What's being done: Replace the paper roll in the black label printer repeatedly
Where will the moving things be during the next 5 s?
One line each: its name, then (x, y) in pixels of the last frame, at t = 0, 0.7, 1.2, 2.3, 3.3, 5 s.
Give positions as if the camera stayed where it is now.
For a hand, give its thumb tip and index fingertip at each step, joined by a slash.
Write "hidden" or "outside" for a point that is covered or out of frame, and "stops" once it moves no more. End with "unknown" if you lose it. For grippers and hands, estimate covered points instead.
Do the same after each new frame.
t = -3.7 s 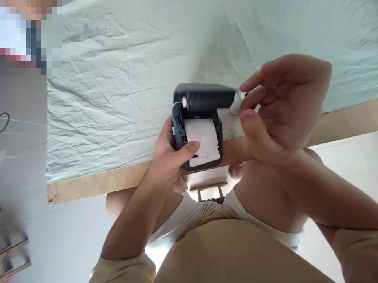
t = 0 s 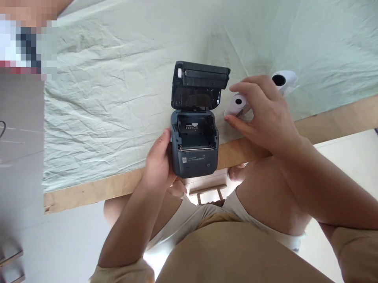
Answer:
black label printer: (196, 132) (196, 133) (194, 132) (194, 140) (194, 139) (196, 131)
white paper roll with narrow core: (236, 106) (248, 104) (196, 136) hidden hidden (238, 110)
left hand: (175, 119)/(189, 134) (191, 130)/(191, 136) (185, 131)/(188, 133) (197, 142)/(183, 125) (180, 120)/(182, 135) (178, 122)/(191, 133)
right hand: (226, 116)/(224, 94) (232, 122)/(245, 86) (210, 132)/(211, 142) (206, 140)/(199, 108) (207, 147)/(207, 120) (266, 94)/(275, 67)

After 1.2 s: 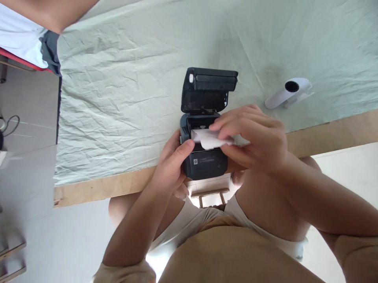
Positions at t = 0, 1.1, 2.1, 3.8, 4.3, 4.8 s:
black label printer: (205, 134) (204, 142) (204, 141) (207, 133) stops
thin paper roll with wide black core: (285, 93) (285, 93) (285, 93) (285, 93) (312, 89) (210, 131)
white paper roll with narrow core: (208, 138) hidden hidden (249, 114) stops
left hand: (198, 132)/(198, 135) (209, 144)/(193, 126) (194, 122)/(192, 136) (191, 123)/(201, 134) (195, 126)/(205, 132) (204, 132)/(203, 136)
right hand: (221, 134)/(222, 145) (216, 142)/(210, 111) (217, 149)/(218, 123) (277, 99)/(288, 73) (282, 100)/(301, 72) (220, 128)/(220, 138)

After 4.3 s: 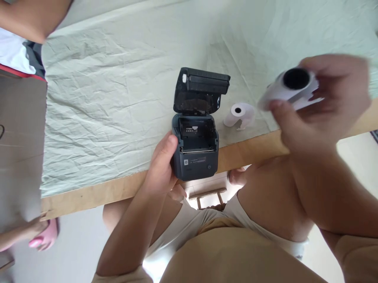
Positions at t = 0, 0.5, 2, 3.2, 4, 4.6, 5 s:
black label printer: (196, 135) (197, 137) (195, 144) (191, 142) (198, 136) (196, 135) (195, 134)
thin paper roll with wide black core: (289, 89) (198, 133) hidden hidden (197, 144) (310, 70) (293, 91)
left hand: (181, 129)/(194, 135) (190, 134)/(192, 138) (204, 159)/(186, 129) (166, 121)/(184, 132) (170, 120)/(186, 136) unknown
right hand: (264, 100)/(278, 73) (208, 129)/(208, 140) (220, 142)/(237, 147) (195, 148)/(225, 149) (211, 126)/(211, 134) (340, 53)/(294, 49) (261, 94)/(277, 93)

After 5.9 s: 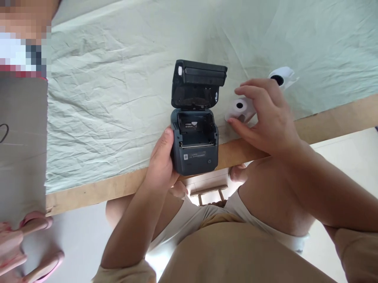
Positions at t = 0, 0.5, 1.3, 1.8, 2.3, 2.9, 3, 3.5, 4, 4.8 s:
black label printer: (196, 130) (196, 131) (196, 131) (196, 131) (196, 131) (194, 132) (194, 131) (193, 132) (194, 132) (197, 142)
white paper roll with narrow core: (237, 110) (236, 113) (244, 107) (244, 109) (243, 103) (199, 127) (200, 126) (194, 140) (197, 140) hidden
left hand: (173, 117)/(188, 130) (171, 118)/(189, 133) (192, 130)/(190, 130) (192, 131)/(189, 132) (193, 131)/(190, 132) (193, 133)/(188, 131) (193, 133)/(188, 130) (191, 136)/(187, 134) (203, 150)/(184, 124) (189, 135)/(191, 127)
right hand: (231, 119)/(230, 96) (235, 121)/(226, 108) (234, 118)/(240, 100) (236, 116)/(242, 106) (245, 113)/(246, 102) (206, 129)/(201, 134) (206, 130)/(203, 135) (199, 155)/(206, 164) (219, 128)/(224, 85) (205, 146)/(197, 113)

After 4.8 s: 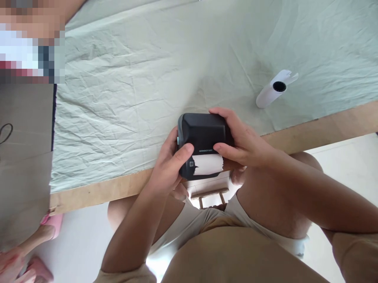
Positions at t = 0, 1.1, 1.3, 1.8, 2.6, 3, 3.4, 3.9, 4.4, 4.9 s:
black label printer: (201, 144) (203, 140) (203, 138) (201, 134) (202, 135) (202, 135) (202, 136) (202, 134) stops
thin paper roll with wide black core: (272, 94) (272, 94) (272, 94) (272, 94) (272, 94) (273, 92) (269, 95) (270, 95) (275, 90) (223, 131)
white paper roll with narrow core: hidden (204, 143) (208, 139) (221, 128) (239, 110) stops
left hand: (195, 136)/(195, 129) (191, 123)/(193, 136) unknown
right hand: (209, 148)/(202, 116) (226, 124)/(226, 117) (222, 118)/(230, 124) (224, 132)/(208, 112) (229, 125)/(231, 103) (258, 99)/(264, 84) (258, 106)/(258, 86) (255, 106)/(258, 81) (259, 103)/(265, 73) (218, 133)/(218, 139)

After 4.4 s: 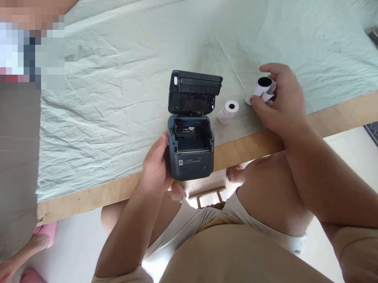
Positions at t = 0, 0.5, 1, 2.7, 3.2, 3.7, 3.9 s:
thin paper roll with wide black core: (262, 89) (198, 133) (188, 136) (215, 165) (205, 153) (199, 150) (191, 138)
left hand: (165, 119)/(181, 135) (181, 132)/(184, 140) (182, 129)/(186, 138) (231, 191)/(226, 139) (227, 176)/(223, 134) (217, 163)/(232, 131) (216, 143)/(218, 131)
right hand: (249, 102)/(253, 72) (205, 133)/(204, 140) (200, 131)/(198, 138) unknown

